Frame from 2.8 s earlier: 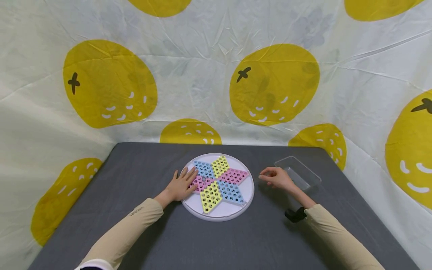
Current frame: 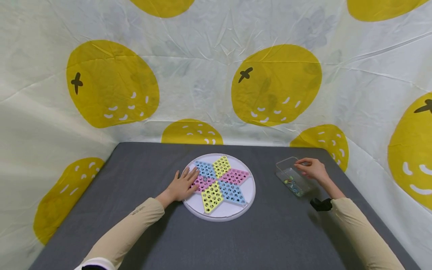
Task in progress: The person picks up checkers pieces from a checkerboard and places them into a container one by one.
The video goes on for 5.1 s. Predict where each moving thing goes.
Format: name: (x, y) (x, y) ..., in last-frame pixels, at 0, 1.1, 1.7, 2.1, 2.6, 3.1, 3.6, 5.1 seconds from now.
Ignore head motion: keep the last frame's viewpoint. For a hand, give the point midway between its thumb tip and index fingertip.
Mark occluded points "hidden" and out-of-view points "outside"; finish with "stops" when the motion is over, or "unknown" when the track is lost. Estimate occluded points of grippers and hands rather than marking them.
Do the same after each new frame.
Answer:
right hand: (301, 165) (271, 166) (254, 168) (242, 171) (229, 174) (216, 178) (210, 178) (209, 180)

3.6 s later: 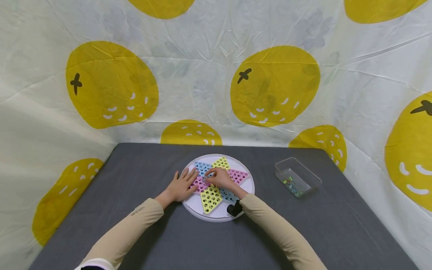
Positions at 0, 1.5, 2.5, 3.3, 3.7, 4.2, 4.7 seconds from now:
small glass marble: (205, 179) (205, 179) (222, 177) (242, 175) (253, 175) (268, 176) (286, 171)
right hand: (209, 179) (208, 180) (226, 178) (247, 177) (259, 176) (273, 177) (293, 172)

